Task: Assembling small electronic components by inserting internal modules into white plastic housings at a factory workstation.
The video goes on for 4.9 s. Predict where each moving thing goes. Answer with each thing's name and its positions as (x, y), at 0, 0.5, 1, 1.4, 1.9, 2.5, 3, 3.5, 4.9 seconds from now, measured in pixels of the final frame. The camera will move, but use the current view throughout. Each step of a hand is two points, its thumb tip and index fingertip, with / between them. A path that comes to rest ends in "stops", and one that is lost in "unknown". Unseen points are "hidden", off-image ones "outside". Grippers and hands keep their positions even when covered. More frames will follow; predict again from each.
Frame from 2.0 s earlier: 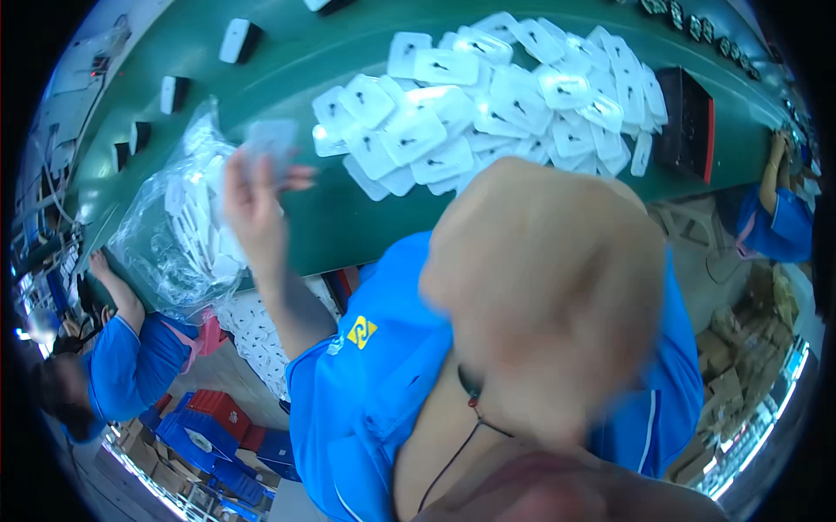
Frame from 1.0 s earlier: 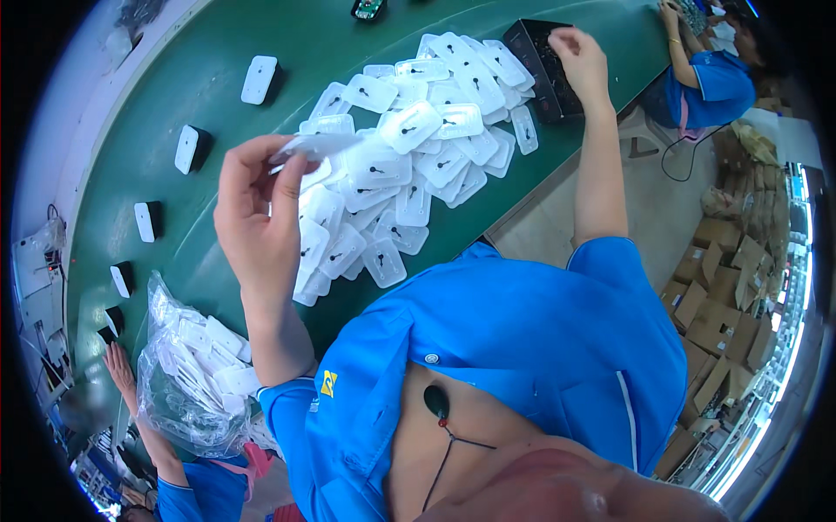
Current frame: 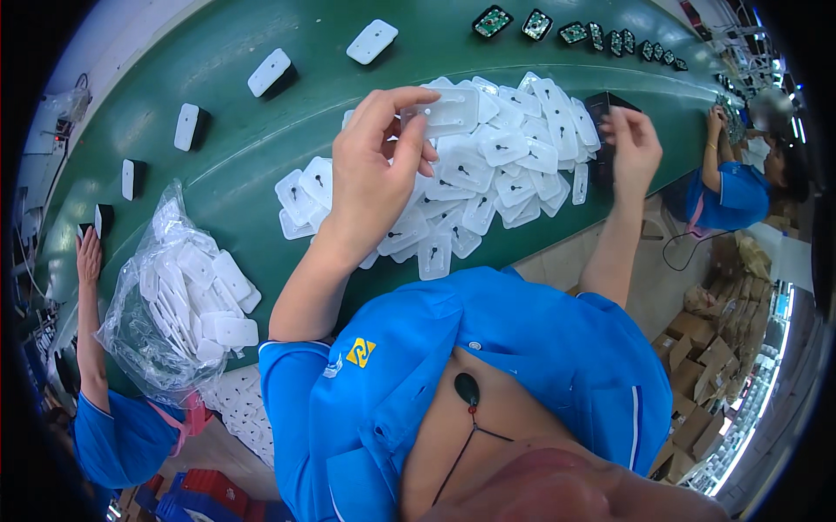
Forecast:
translucent white plastic cover: (441, 112) (441, 128) (452, 113) (439, 103) (442, 112) (450, 110) (347, 6) (351, 13) hidden
black housing with circuit board: (492, 21) (492, 21) (492, 21) (492, 21) (492, 21) (492, 21) (476, 29) (453, 12) (344, 18)
small black rubber plug: hidden (455, 127) (454, 116) (439, 110) (447, 114) (446, 107) (346, 3) (353, 17) hidden
left hand: (422, 128)/(437, 104) (442, 139)/(456, 120) (439, 136)/(436, 94) (439, 129)/(429, 103) (438, 129)/(429, 111) (428, 123)/(424, 106) outside (345, 19)/(340, 9) (307, 41)/(337, 16)
right hand: (613, 117)/(612, 115) (469, 128)/(472, 124) (466, 124)/(469, 120) (451, 122)/(459, 118) (470, 102)/(487, 96) (453, 122)/(463, 106) (472, 7)/(489, 2) (461, 13)/outside (364, 23)/(352, 10)

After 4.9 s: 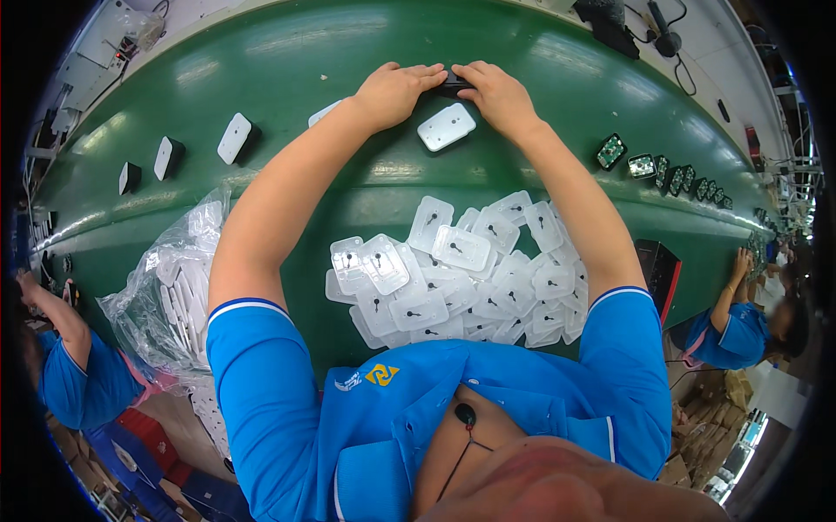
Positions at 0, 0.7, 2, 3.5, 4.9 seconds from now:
translucent white plastic cover: hidden (456, 67) outside hidden hidden
black housing with circuit board: (451, 82) (454, 56) outside hidden hidden
left hand: (404, 88)/(442, 72) (434, 64)/(430, 57) (296, 303)/(280, 278) (196, 328)/(186, 314) (237, 271)/(236, 253)
right hand: (465, 92)/(458, 72) (477, 49)/(472, 41) outside outside outside

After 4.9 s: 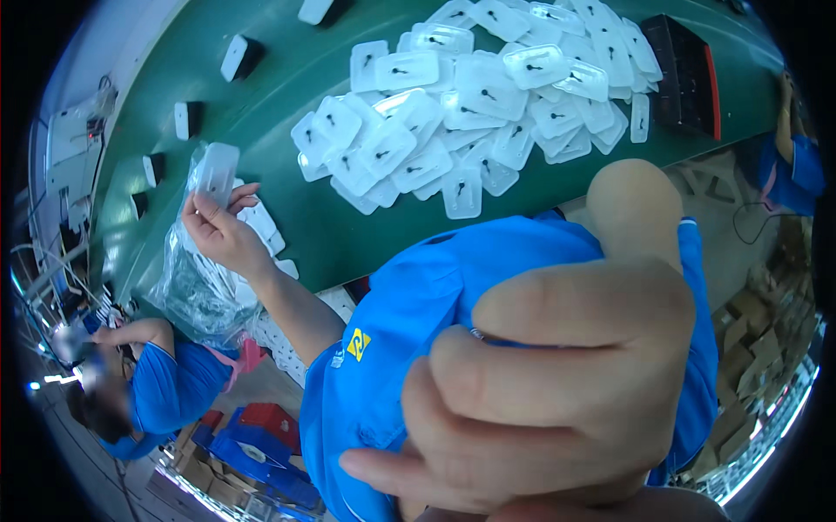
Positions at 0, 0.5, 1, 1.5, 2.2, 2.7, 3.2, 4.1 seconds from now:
translucent white plastic cover: (213, 175) (289, 123) (299, 137) (312, 137) (319, 137) (374, 138) (407, 142) (414, 134)
left hand: (207, 192)/(208, 181) (263, 137)/(266, 126) (273, 150)/(276, 138) (285, 149)/(288, 137) (295, 150)/(299, 136) (351, 142)/(348, 123) (417, 147)/(420, 130) (400, 142)/(392, 111)
right hand: (451, 492)/(464, 490) (490, 131)/(474, 127) (684, 66)/(687, 62) (678, 73)/(683, 86) (699, 73)/(697, 74) (613, 53)/(611, 39) (424, 139)/(426, 134) (426, 133)/(430, 128)

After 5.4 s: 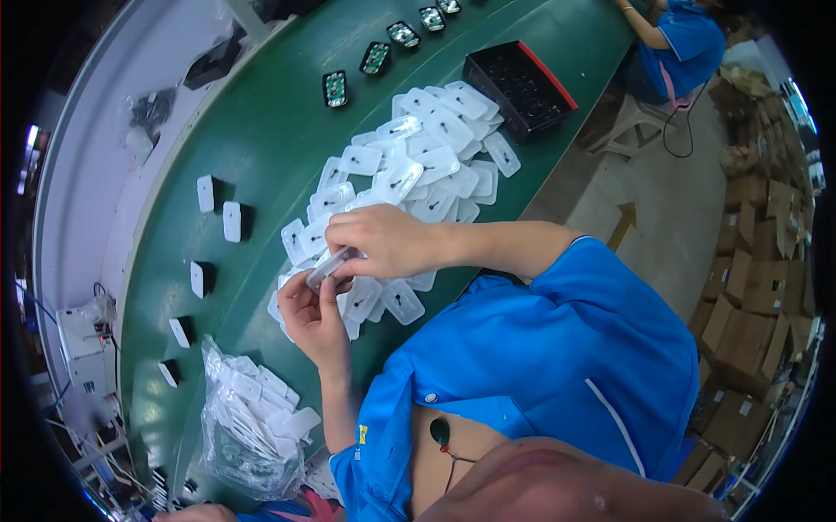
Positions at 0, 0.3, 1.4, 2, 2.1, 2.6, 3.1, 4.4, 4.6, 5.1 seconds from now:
translucent white plastic cover: (330, 266) (319, 224) (300, 145) (302, 153) (304, 154) (301, 158) hidden (254, 167) (210, 267) (210, 267)
black housing with circuit board: (336, 89) (336, 89) (311, 88) (288, 145) (289, 145) (289, 152) (308, 154) hidden hidden hidden
small black rubber plug: hidden (311, 226) (302, 143) hidden hidden hidden hidden hidden hidden hidden
left hand: (330, 282)/(310, 272) (306, 247)/(292, 234) (300, 162)/(289, 144) (289, 172)/(285, 143) (289, 173)/(286, 144) (286, 174)/(290, 146) (298, 182)/(293, 162) (257, 170)/(244, 176) (235, 283)/(231, 284) (257, 384)/(244, 394)
right hand: (343, 267)/(348, 251) (329, 237)/(339, 223) (314, 95)/(306, 82) (307, 136)/(293, 129) (306, 139)/(293, 133) (312, 149)/(300, 144) (307, 145)/(300, 142) (540, 78)/(543, 77) (534, 84)/(539, 83) (537, 72)/(544, 76)

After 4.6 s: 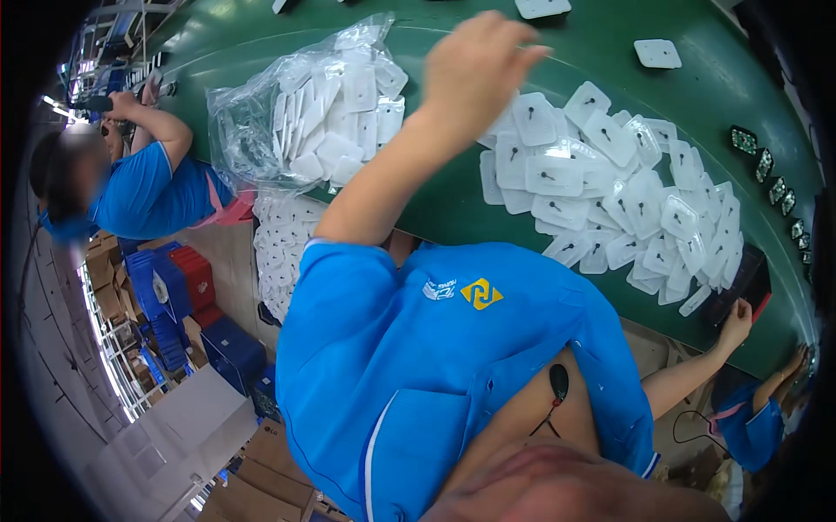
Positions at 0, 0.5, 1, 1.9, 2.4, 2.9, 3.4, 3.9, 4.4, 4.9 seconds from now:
translucent white plastic cover: hidden hidden (343, 72) (599, 180) (599, 185) (598, 178) (601, 175) (600, 187) (637, 183) (691, 116)
black housing with circuit board: (743, 140) (743, 140) (743, 140) (743, 140) hidden hidden hidden hidden hidden (721, 127)
small black rubber plug: hidden hidden hidden (605, 195) (603, 195) (595, 186) (590, 179) (593, 190) (632, 179) (694, 110)
left hand: (529, 48)/(525, 42) (365, 99)/(343, 90) (358, 93)/(340, 66) (573, 190)/(601, 190) (573, 196)/(596, 195) (578, 197)/(593, 172) (581, 191)/(587, 165) (581, 196)/(588, 171) (617, 182)/(626, 166) (701, 97)/(694, 93)
right hand: (736, 298)/(735, 302) (745, 302)/(741, 307) (757, 308)/(759, 305) (609, 206)/(618, 188) (606, 208)/(607, 197) (603, 203)/(606, 197) (593, 194)/(602, 195) (604, 200)/(619, 188) (630, 200)/(640, 192) (720, 154)/(724, 135)

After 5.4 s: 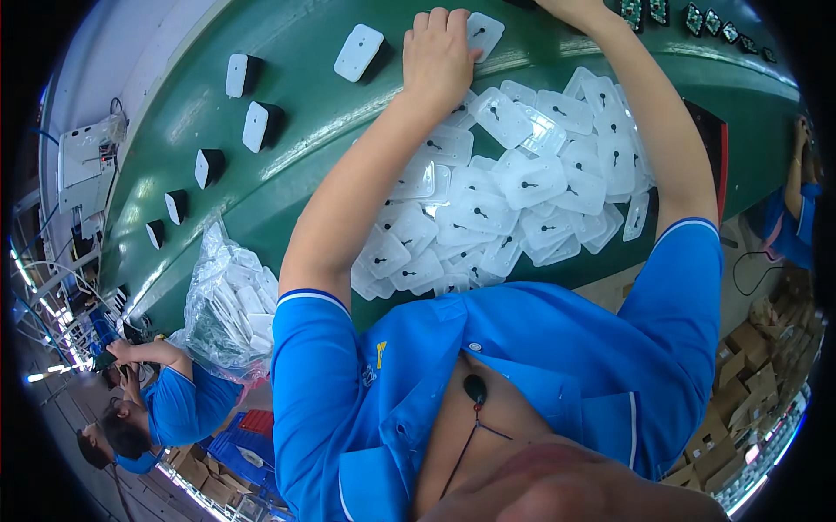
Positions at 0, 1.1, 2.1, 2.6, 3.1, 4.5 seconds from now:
translucent white plastic cover: (482, 35) (468, 52) hidden hidden hidden (455, 58)
black housing with circuit board: (521, 3) (465, 34) (443, 54) (445, 52) (444, 34) (430, 51)
left hand: (463, 38)/(462, 14) (431, 54)/(452, 25) (463, 55)/(465, 30) (465, 54)/(460, 30) (469, 41)/(457, 30) (414, 63)/(430, 31)
right hand: outside (483, 36)/(466, 19) (507, 37)/(470, 20) (504, 35)/(467, 17) (497, 25)/(464, 10) (466, 41)/(449, 27)

